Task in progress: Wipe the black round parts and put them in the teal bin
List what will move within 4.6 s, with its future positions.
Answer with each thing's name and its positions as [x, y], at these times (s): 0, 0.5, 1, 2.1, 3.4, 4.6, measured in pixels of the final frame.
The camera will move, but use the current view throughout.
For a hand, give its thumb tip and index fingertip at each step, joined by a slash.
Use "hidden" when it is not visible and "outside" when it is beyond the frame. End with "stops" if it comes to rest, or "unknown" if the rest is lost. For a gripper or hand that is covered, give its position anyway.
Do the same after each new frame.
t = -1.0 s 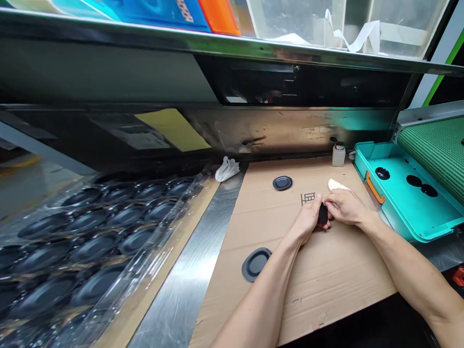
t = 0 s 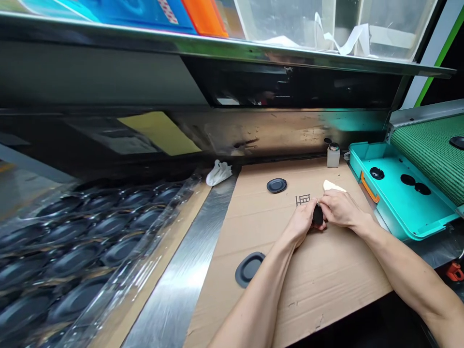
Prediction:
black round part: [318, 216] [318, 215] [318, 211] [303, 202] [312, 204] [280, 183]
left hand: [321, 195]/[325, 210] [321, 194]/[325, 210] [321, 196]/[326, 210] [297, 191]/[313, 190] [323, 205]/[306, 183] [287, 197]/[285, 172]
right hand: [322, 203]/[324, 209] [324, 204]/[325, 210] [324, 203]/[324, 210] [330, 189]/[329, 182] [335, 189]/[334, 186] [335, 190]/[334, 187]

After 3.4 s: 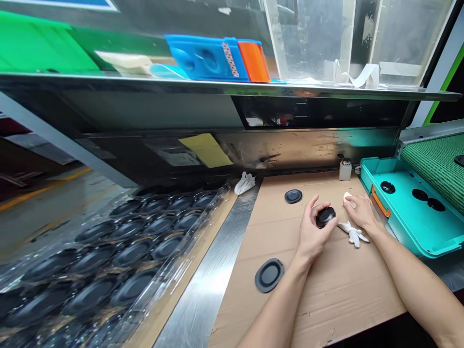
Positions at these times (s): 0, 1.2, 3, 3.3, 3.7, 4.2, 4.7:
black round part: [326, 217] [296, 196] [289, 199] stops
black round part: [460, 159] [460, 159] outside [362, 204] [341, 217] [319, 213] [316, 211]
cream half-round sponge: [349, 199] [348, 200] hidden [353, 199] [346, 199] [329, 205] [322, 210]
left hand: [336, 218]/[319, 197] [302, 209]/[300, 187] [462, 175]/[450, 168] [366, 208]/[352, 194] [351, 223]/[340, 213] [311, 200]/[325, 198] [316, 204]/[324, 200]

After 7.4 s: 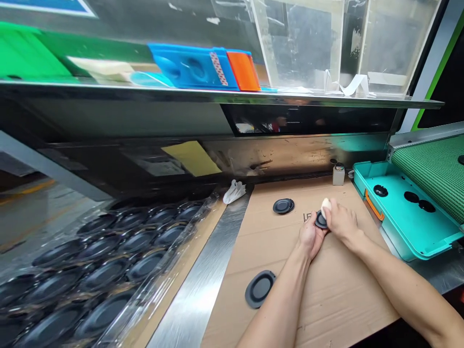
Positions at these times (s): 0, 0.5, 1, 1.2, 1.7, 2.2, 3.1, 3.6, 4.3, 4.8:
cream half-round sponge: [326, 207] [326, 225] [331, 225] [325, 214] [337, 208] [339, 213] [339, 213] [339, 213] hidden hidden
small white cloth: [353, 245] [353, 245] [353, 245] [353, 245] [353, 245] [332, 225] [328, 222] [326, 232] [332, 219] [331, 216]
left hand: [314, 213]/[324, 211] [315, 211]/[324, 211] [314, 211]/[324, 211] [315, 211]/[325, 209] [312, 212]/[323, 210] [304, 211]/[315, 205] [314, 210]/[324, 209] stops
right hand: [326, 209]/[331, 206] [326, 218]/[326, 219] [329, 219]/[329, 218] [327, 211]/[328, 209] [337, 204]/[339, 200] [332, 225]/[337, 228] [327, 219]/[324, 219] [323, 220]/[319, 220] [330, 215]/[329, 215] [330, 209]/[328, 207]

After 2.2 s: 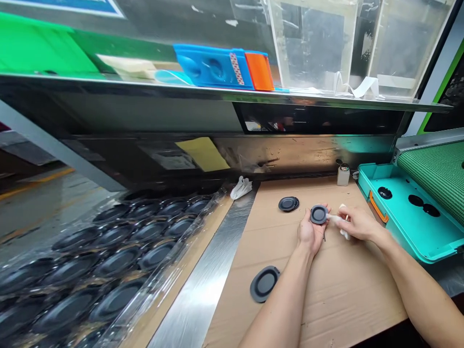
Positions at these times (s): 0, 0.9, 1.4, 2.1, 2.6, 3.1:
black round part: [318, 215] [327, 217] stops
small white cloth: [339, 223] [335, 221] [333, 230] [339, 218] [339, 214] [340, 212]
left hand: [310, 209]/[321, 204] [320, 209]/[330, 208] stops
right hand: [338, 224]/[342, 227] [333, 218]/[329, 217] [328, 219]/[325, 219] [336, 214]/[334, 214] [336, 208]/[334, 206] [338, 210]/[336, 209]

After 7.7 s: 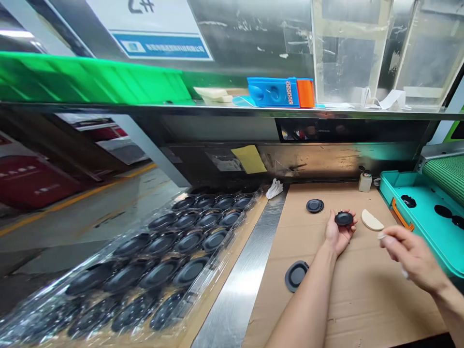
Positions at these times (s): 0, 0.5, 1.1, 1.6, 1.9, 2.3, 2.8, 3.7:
black round part: [344, 219] [342, 216] [341, 219] [347, 220] [345, 219] [341, 220] [355, 223] hidden
cream half-round sponge: [371, 220] [363, 210] [343, 216] [369, 208] stops
left hand: [334, 208]/[347, 210] [335, 209]/[344, 207] [337, 209]/[347, 206] [339, 209]/[349, 209] [339, 211]/[347, 209] [336, 214]/[342, 211] [364, 222]/[351, 209] [357, 220]/[355, 224]
right hand: [385, 242]/[379, 242] [364, 214]/[364, 208] [345, 224]/[344, 217] [367, 215]/[368, 215] stops

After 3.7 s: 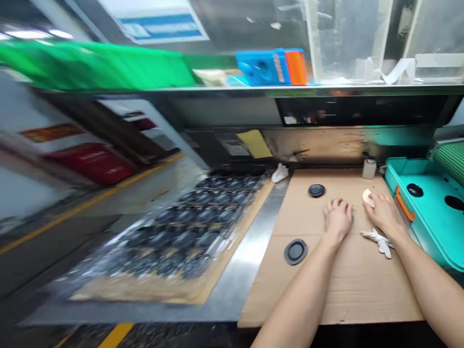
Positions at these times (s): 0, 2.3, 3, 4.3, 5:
black round part: hidden [377, 195] [333, 214] [341, 211] [340, 213]
cream half-round sponge: [368, 198] hidden [339, 210] [348, 213] [349, 200]
left hand: [353, 207]/[351, 210] [393, 194]/[387, 186] [333, 195]/[344, 200] [338, 198]/[347, 197] [335, 201]/[344, 201]
right hand: [366, 202]/[368, 199] [360, 206]/[360, 201] [339, 219]/[333, 207] [346, 211]/[342, 207] [345, 207]/[344, 202]

